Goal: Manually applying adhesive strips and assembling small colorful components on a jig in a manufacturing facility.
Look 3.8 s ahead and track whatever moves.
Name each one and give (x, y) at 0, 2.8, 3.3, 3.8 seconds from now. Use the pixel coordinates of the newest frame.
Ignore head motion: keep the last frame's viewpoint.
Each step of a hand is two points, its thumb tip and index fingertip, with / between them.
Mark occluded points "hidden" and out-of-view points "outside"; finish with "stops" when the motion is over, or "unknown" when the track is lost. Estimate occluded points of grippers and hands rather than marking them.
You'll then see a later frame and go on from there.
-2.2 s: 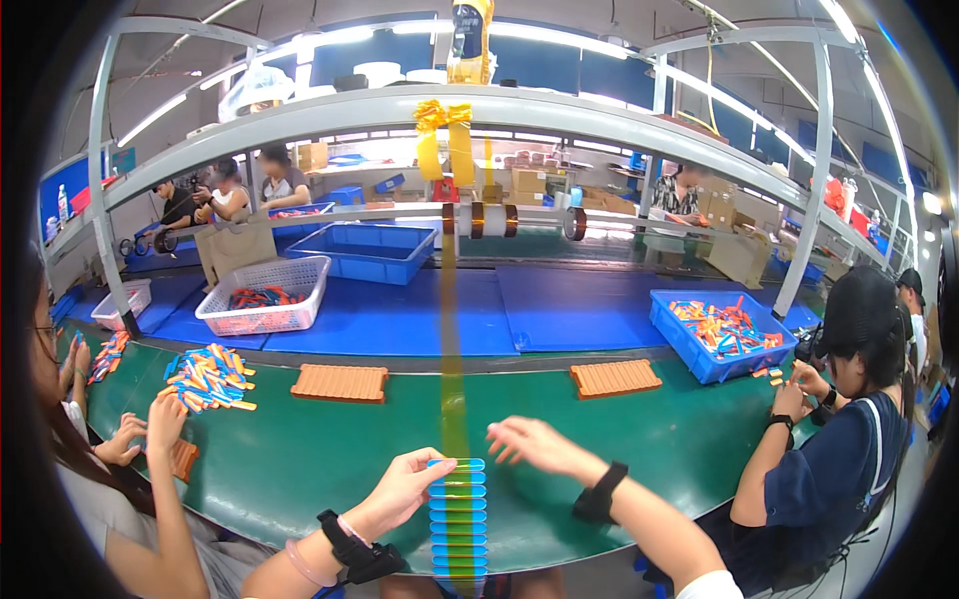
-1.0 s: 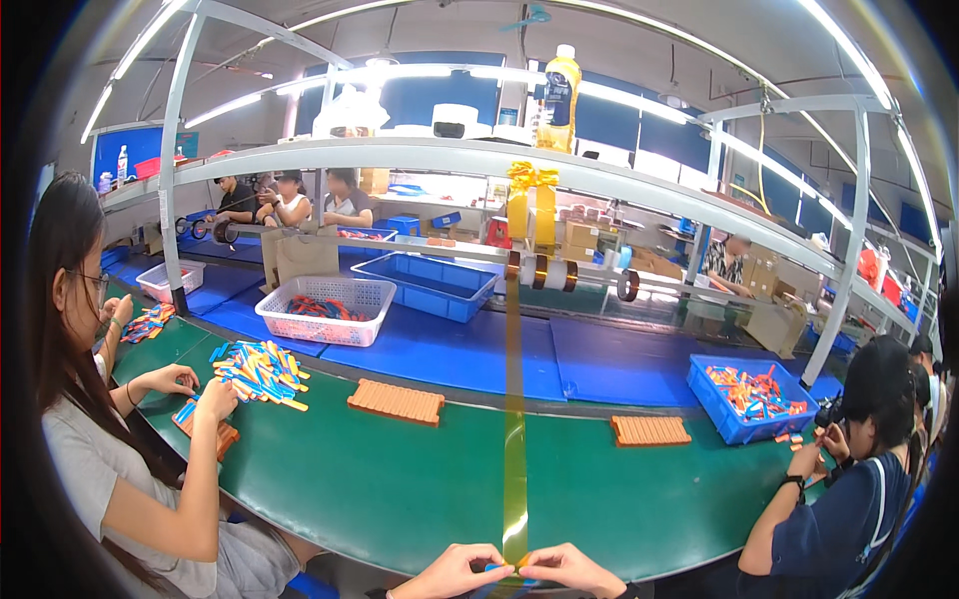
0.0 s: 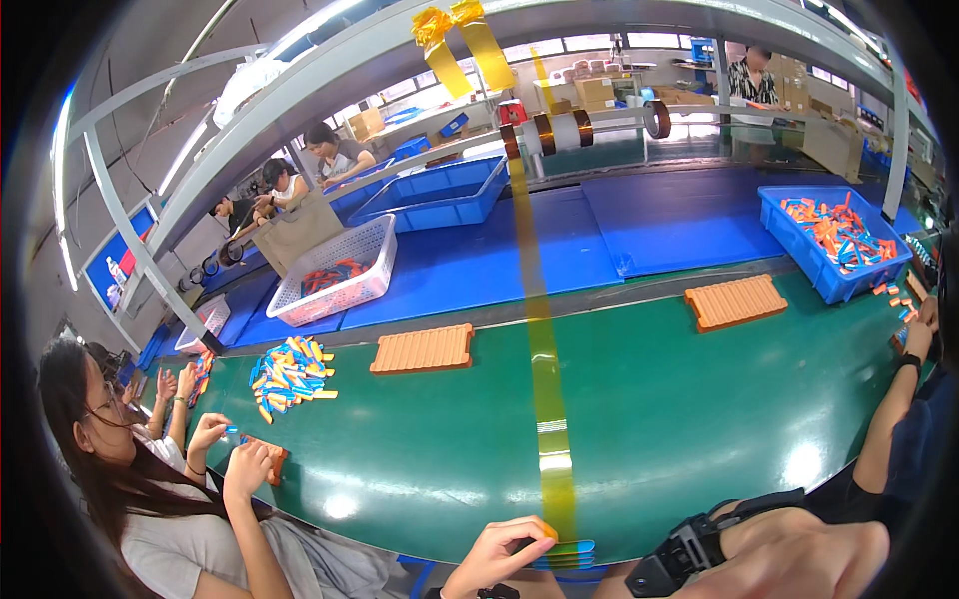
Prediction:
amber tape strip with blue pieces: (563, 554) (561, 554) (578, 550) (578, 534)

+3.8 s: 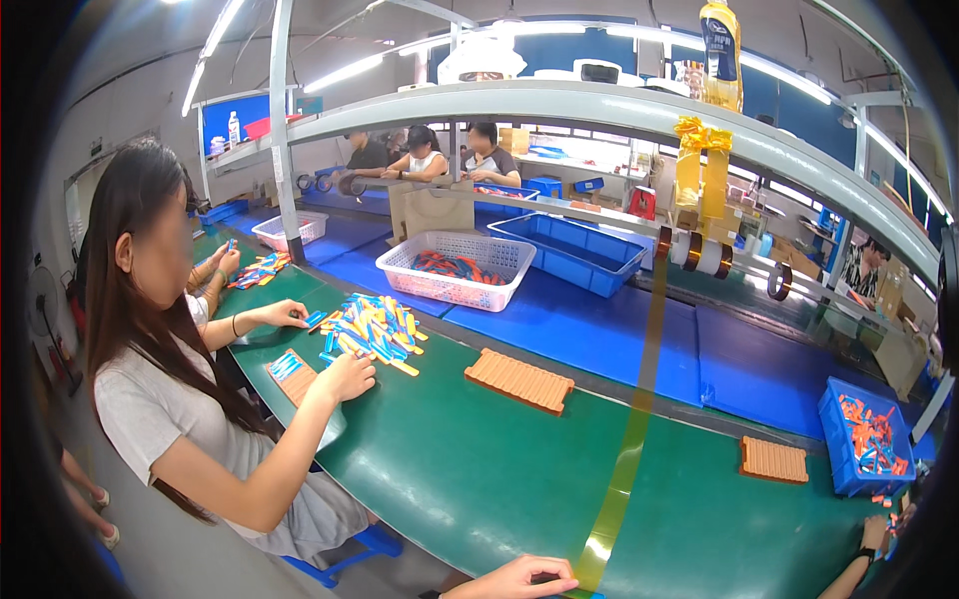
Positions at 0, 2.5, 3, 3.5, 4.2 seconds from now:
amber tape strip with blue pieces: (584, 593) outside (530, 551) (574, 595) (588, 594)
left hand: (574, 585)/(566, 588) (547, 582)/(536, 588) (331, 387)/(348, 382) (571, 584)/(565, 585) (575, 592)/(569, 589)

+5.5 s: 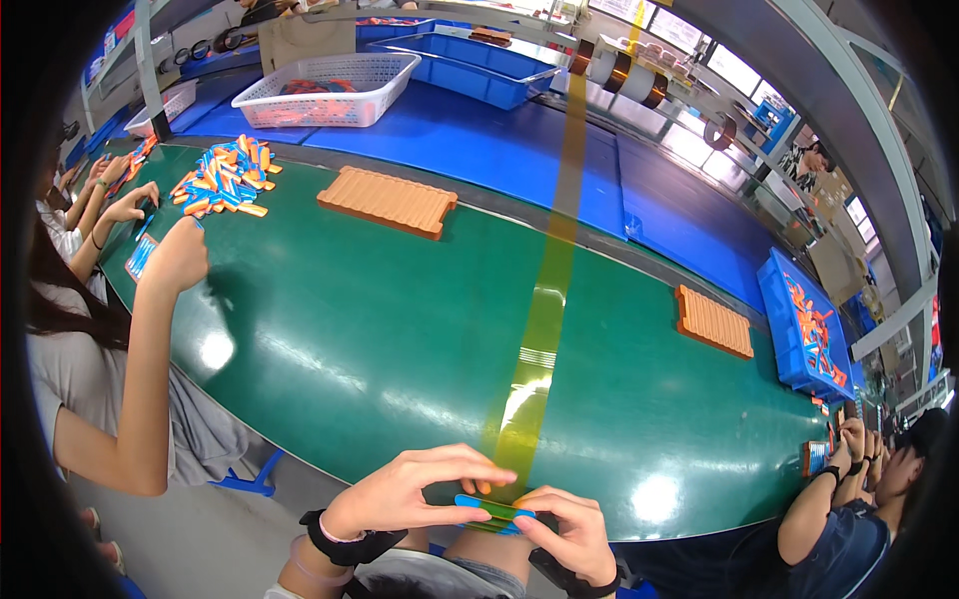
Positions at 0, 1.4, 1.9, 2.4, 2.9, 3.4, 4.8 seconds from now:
amber tape strip with blue pieces: (494, 514) (498, 520) (499, 520) (500, 520) (500, 520) (505, 519) (519, 513)
orange ridged jig tray: (142, 258) (142, 258) (142, 258) (142, 258) (142, 258) (142, 258) (347, 345)
small orange plastic piece: (484, 485) (503, 492) (504, 493) (500, 499) hidden hidden hidden
left hand: (484, 514)/(510, 468) (497, 545)/(534, 508) (492, 543)/(529, 512) (493, 540)/(527, 522) (492, 544)/(530, 514) (495, 536)/(529, 496) (302, 425)/(293, 365)
right hand: (517, 522)/(515, 511) (520, 533)/(516, 516) (519, 532)/(518, 515) (524, 530)/(530, 485) (519, 530)/(514, 480) (526, 527)/(523, 483) (526, 509)/(517, 506)

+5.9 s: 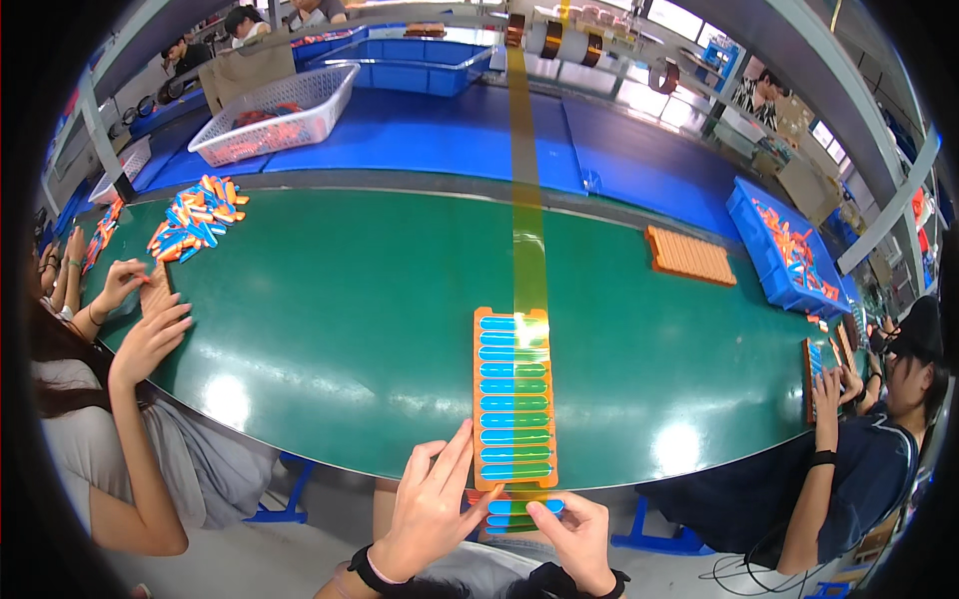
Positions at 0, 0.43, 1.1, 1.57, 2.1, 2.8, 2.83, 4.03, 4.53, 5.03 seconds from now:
amber tape strip with blue pieces: (523, 514) (521, 516) (519, 518) (515, 481) (517, 472) (520, 429) (520, 429) (565, 413) (565, 413) (524, 413)
orange ridged jig tray: (514, 398) (520, 401) (517, 406) (517, 406) (517, 406) (517, 406) (517, 406) (457, 338) (361, 208) (349, 203)
orange ridged jig tray: (814, 374) (814, 374) (814, 374) (814, 374) (814, 374) (814, 374) (814, 374) (814, 374) (814, 374) (615, 387)
small orange plastic piece: (493, 493) hidden hidden hidden hidden (531, 248) (533, 252) hidden hidden hidden
left hand: (487, 494)/(473, 438) (487, 510)/(474, 452) (478, 517)/(474, 517) (479, 517)/(478, 516) (489, 524)/(489, 518) (531, 246)/(535, 256) (535, 247)/(538, 258) (419, 323)/(466, 294) (439, 273)/(420, 241) (509, 319)/(515, 324)
right hand: (531, 510)/(533, 502) (542, 504)/(567, 495) (543, 497)/(567, 496) (528, 471)/(564, 454) (523, 463)/(556, 451) (521, 442)/(542, 426) (523, 428)/(543, 412) (646, 425)/(688, 353) (669, 463)/(724, 401) (618, 461)/(664, 407)

